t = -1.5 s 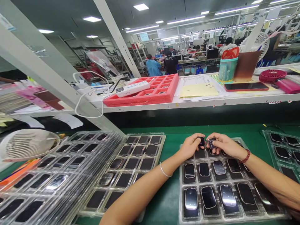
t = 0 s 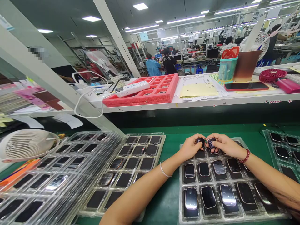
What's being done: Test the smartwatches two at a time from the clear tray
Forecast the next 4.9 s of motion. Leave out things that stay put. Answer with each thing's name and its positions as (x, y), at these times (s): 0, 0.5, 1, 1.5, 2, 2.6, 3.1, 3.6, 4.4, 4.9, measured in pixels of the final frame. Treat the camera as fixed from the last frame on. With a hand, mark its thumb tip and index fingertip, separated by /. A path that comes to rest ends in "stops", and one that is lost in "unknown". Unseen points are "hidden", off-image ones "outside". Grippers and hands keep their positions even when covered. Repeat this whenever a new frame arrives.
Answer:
left hand: (203, 143)/(206, 140) (204, 147)/(206, 137) (202, 145)/(205, 139) (201, 145)/(204, 137) (200, 146)/(204, 137) (200, 146)/(204, 136) (200, 144)/(204, 135) (200, 145)/(203, 134) (203, 141)/(205, 141) (201, 139)/(205, 139)
right hand: (211, 144)/(206, 141) (212, 145)/(206, 138) (212, 146)/(206, 140) (214, 149)/(205, 141) (214, 149)/(205, 140) (214, 148)/(205, 140) (212, 147)/(206, 139) (214, 148)/(206, 140) (210, 142)/(206, 142) (210, 143)/(209, 144)

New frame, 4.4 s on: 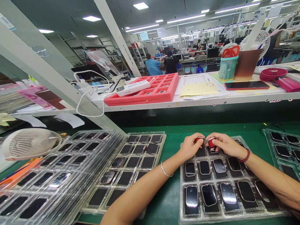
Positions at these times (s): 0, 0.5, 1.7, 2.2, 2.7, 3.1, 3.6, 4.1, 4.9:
smartwatch with black screen: (199, 141) (201, 141) (201, 141) (200, 139) (201, 138) (201, 138) (200, 139) (200, 140) (194, 130)
smartwatch with pink back: (212, 142) (214, 142) (214, 142) (213, 139) (213, 139) (213, 139) (211, 140) (211, 141) (217, 129)
left hand: (203, 140)/(206, 140) (202, 138)/(206, 138) (201, 143)/(206, 138) (201, 143)/(205, 137) (200, 142)/(205, 134) (200, 141)/(205, 133) (201, 143)/(205, 135) (201, 143)/(206, 138) (190, 126)/(200, 131)
right hand: (211, 141)/(207, 141) (210, 142)/(210, 143) (212, 140)/(209, 142) (211, 144)/(208, 137) (212, 145)/(208, 136) (213, 146)/(207, 136) (214, 147)/(207, 138) (214, 146)/(206, 140) (220, 124)/(209, 132)

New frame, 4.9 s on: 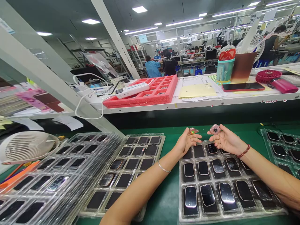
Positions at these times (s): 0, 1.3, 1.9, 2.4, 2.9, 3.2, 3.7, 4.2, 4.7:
smartwatch with black screen: (193, 131) (200, 138) stops
smartwatch with pink back: (215, 129) (212, 139) stops
left hand: (188, 127)/(199, 132) (204, 142)/(204, 133) (203, 144)/(205, 135) (203, 143)/(205, 136) (203, 145)/(205, 136) (202, 144)/(205, 136) (202, 143)/(205, 135) (202, 146)/(205, 135) (202, 146)/(205, 135)
right hand: (218, 125)/(208, 133) (210, 145)/(206, 138) (211, 145)/(205, 138) (211, 145)/(205, 138) (211, 146)/(205, 139) stops

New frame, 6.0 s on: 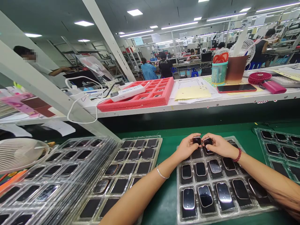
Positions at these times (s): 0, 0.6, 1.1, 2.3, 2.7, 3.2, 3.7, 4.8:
left hand: (201, 146)/(201, 135) (200, 145)/(201, 139) (200, 143)/(201, 140) (198, 145)/(199, 132) (199, 142)/(198, 130) stops
right hand: (207, 146)/(202, 142) (207, 147)/(202, 143) (206, 145)/(202, 144) (208, 147)/(202, 141) (208, 142)/(202, 133) stops

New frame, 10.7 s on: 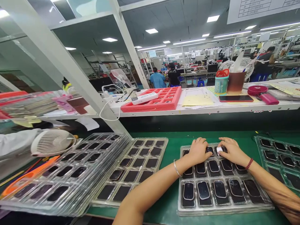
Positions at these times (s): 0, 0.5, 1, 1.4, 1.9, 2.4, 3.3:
smartwatch with black screen: (210, 151) (199, 144) (202, 145) (203, 143) (203, 145) stops
smartwatch with black screen: (220, 151) (215, 145) (213, 145) (212, 143) (214, 145) (214, 146) (214, 148)
left hand: (210, 154)/(208, 149) (202, 145)/(202, 139) (201, 147)/(201, 137) (205, 150)/(205, 141) (205, 149)/(207, 145) (206, 151)/(206, 144) (207, 149)/(207, 147)
right hand: (220, 152)/(219, 149) (213, 143)/(212, 141) (215, 146)/(209, 142) (214, 144)/(209, 139) (214, 149)/(208, 143) (213, 149)/(209, 145) (212, 148)/(209, 148)

